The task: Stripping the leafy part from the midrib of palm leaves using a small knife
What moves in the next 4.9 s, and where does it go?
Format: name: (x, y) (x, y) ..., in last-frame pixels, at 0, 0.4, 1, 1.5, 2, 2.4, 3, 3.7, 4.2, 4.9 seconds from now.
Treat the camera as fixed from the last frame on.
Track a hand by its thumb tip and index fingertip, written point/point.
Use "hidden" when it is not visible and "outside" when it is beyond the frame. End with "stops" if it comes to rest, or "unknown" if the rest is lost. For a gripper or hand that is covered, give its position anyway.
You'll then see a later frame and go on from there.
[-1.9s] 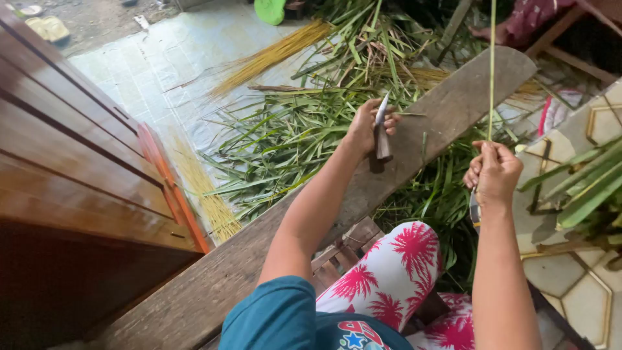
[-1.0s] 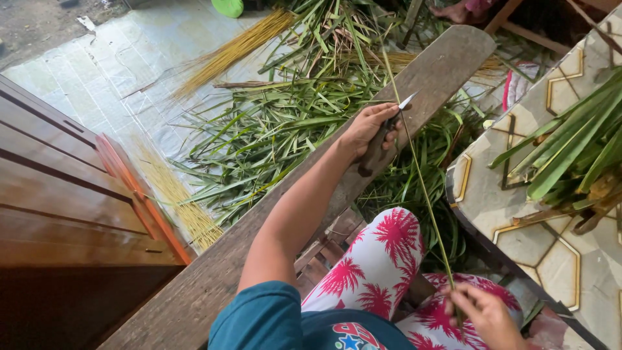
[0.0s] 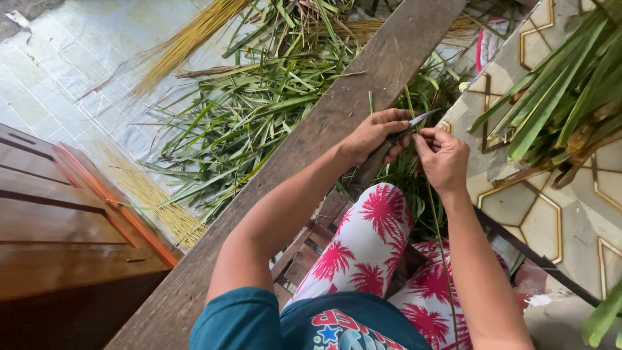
small knife with wooden handle: (395, 138) (396, 142) (387, 142) (380, 141) (346, 109) (340, 101) (326, 104) (388, 144) (344, 101) (306, 81)
thin palm leaf midrib: (423, 160) (426, 154) (418, 147) (413, 145) (406, 137) (402, 136) (411, 133) (415, 135) (405, 134) (401, 128)
left hand: (407, 123)/(414, 115) (409, 127)/(418, 118) (405, 129)/(408, 125) (403, 128)/(405, 125) (361, 88)/(365, 88) (352, 83)/(353, 83) (343, 83)/(346, 86) (403, 130)/(408, 125) (350, 84)/(354, 78) (302, 58)/(310, 52)
right hand: (414, 135)/(417, 131) (417, 130)/(415, 135) (416, 137)/(414, 132) (414, 138)/(410, 133) (408, 141)/(403, 137) (405, 142)/(401, 138) (414, 138)/(407, 139) (417, 136)/(414, 135) (410, 142)/(406, 144) (409, 142)/(405, 146)

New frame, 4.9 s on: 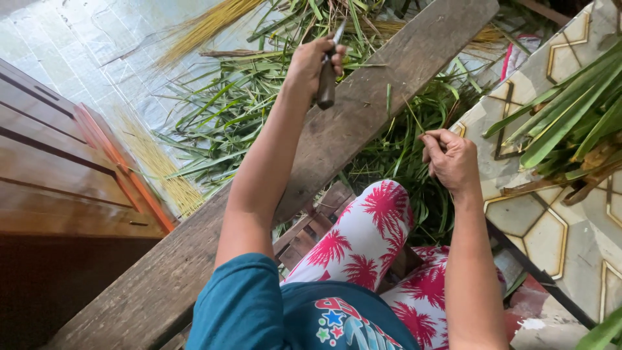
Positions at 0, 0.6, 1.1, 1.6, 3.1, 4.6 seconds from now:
small knife with wooden handle: (329, 65) (390, 124) (358, 89) (350, 81) (344, 79) (405, 140)
thin palm leaf midrib: (418, 122) (424, 119) (415, 121) (414, 122) (413, 119) (428, 106)
left hand: (329, 41)/(337, 37) (408, 109)/(413, 106) (371, 68)/(378, 66) (365, 62)/(369, 55) (352, 54)/(357, 46) (424, 128)/(430, 124)
right hand: (424, 137)/(420, 141) (429, 136)/(426, 133) (423, 138)/(420, 139) (421, 138)/(418, 141) (423, 139)/(422, 135) (436, 132)/(435, 132)

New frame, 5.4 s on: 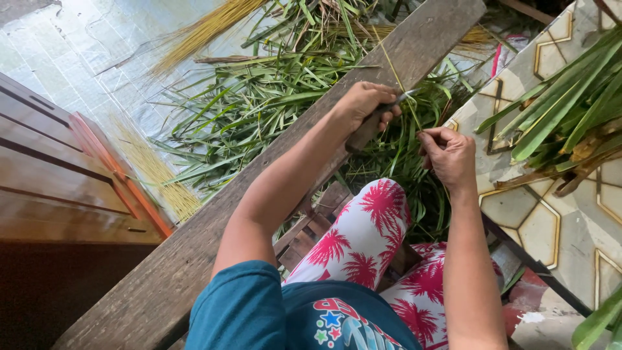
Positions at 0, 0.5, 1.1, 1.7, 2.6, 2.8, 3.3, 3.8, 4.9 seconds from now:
small knife with wooden handle: (380, 114) (344, 77) (398, 136) (392, 133) (345, 85) (387, 128) (378, 115) (362, 100) (398, 135)
thin palm leaf midrib: (410, 107) (401, 107) (425, 100) (414, 102) (416, 103) (420, 98) (411, 102) (419, 99) (417, 97)
left hand: (391, 97)/(395, 92) (349, 52)/(354, 46) (417, 124)/(424, 118) (411, 116)/(416, 110) (360, 58)/(365, 50) (405, 113)/(413, 108) (391, 96)/(396, 89) (381, 75)/(388, 68) (414, 120)/(419, 116)

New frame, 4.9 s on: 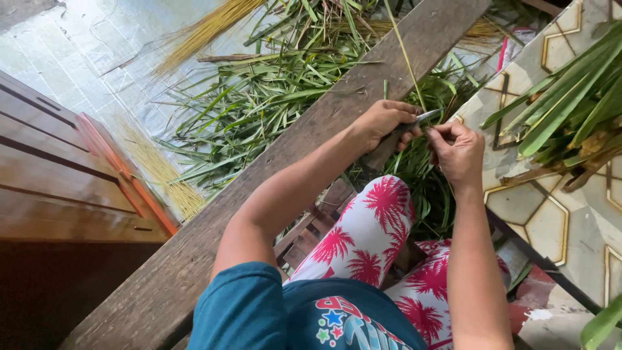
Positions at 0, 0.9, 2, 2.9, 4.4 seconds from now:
small knife with wooden handle: (399, 131) (354, 78) (399, 129) (354, 75) (332, 55)
thin palm leaf midrib: (418, 92) (410, 88) (421, 88) (402, 90) (395, 91)
left hand: (415, 116)/(420, 111) (355, 54)/(357, 45) (417, 112)/(424, 106) (354, 48)/(361, 38) (326, 29)/(329, 16)

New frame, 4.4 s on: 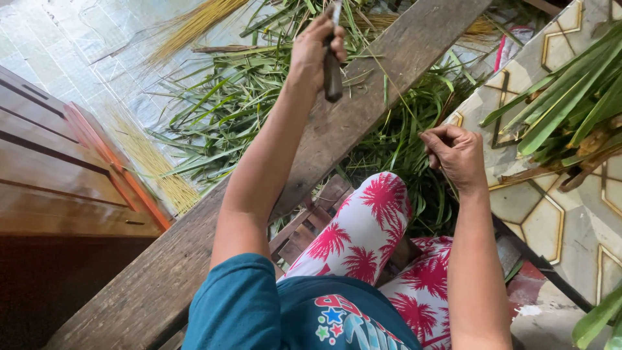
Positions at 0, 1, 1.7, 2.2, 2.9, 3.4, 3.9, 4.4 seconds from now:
small knife with wooden handle: (332, 51) (392, 125) (403, 136) (398, 132) (360, 80) (410, 136) (408, 132) (393, 114)
thin palm leaf midrib: (397, 89) (415, 82) (421, 82) (415, 82) (401, 78) (430, 72) (425, 68) (413, 64)
left hand: (327, 23)/(331, 9) (411, 106)/(416, 102) (422, 120)/(429, 116) (418, 116)/(424, 113) (363, 55)/(372, 52) (427, 119)/(432, 112) (424, 116)/(430, 111) (411, 94)/(415, 89)
right hand: (421, 133)/(422, 139) (425, 130)/(430, 126) (431, 126)/(436, 124) (427, 130)/(431, 127) (425, 133)/(425, 132) (435, 125)/(434, 127) (434, 126)/(431, 128) (427, 130)/(425, 130)

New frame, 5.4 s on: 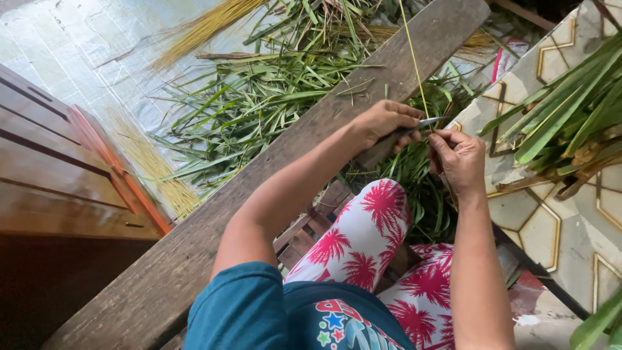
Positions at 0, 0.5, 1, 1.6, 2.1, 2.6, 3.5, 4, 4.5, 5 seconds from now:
small knife with wooden handle: (397, 136) (386, 115) (383, 113) (388, 111) (363, 91) (396, 125) (326, 75) (328, 78) (314, 80) (307, 84)
thin palm leaf midrib: (416, 70) (404, 68) (423, 70) (409, 68) (413, 67) (400, 58) (425, 154) (466, 154) (509, 155) (464, 75)
left hand: (417, 122)/(423, 115) (401, 96)/(405, 92) (399, 93)/(406, 86) (401, 94)/(407, 87) (364, 62)/(372, 55) (416, 110)/(422, 110) (340, 52)/(345, 56) (344, 54)/(348, 55) (322, 49)/(321, 58) (311, 51)/(316, 63)
right hand: (430, 133)/(429, 134) (428, 137)/(429, 131) (436, 130)/(431, 129) (431, 133)/(428, 133) (431, 135)/(424, 136) (430, 149)/(427, 151) (523, 284)/(510, 270) unknown

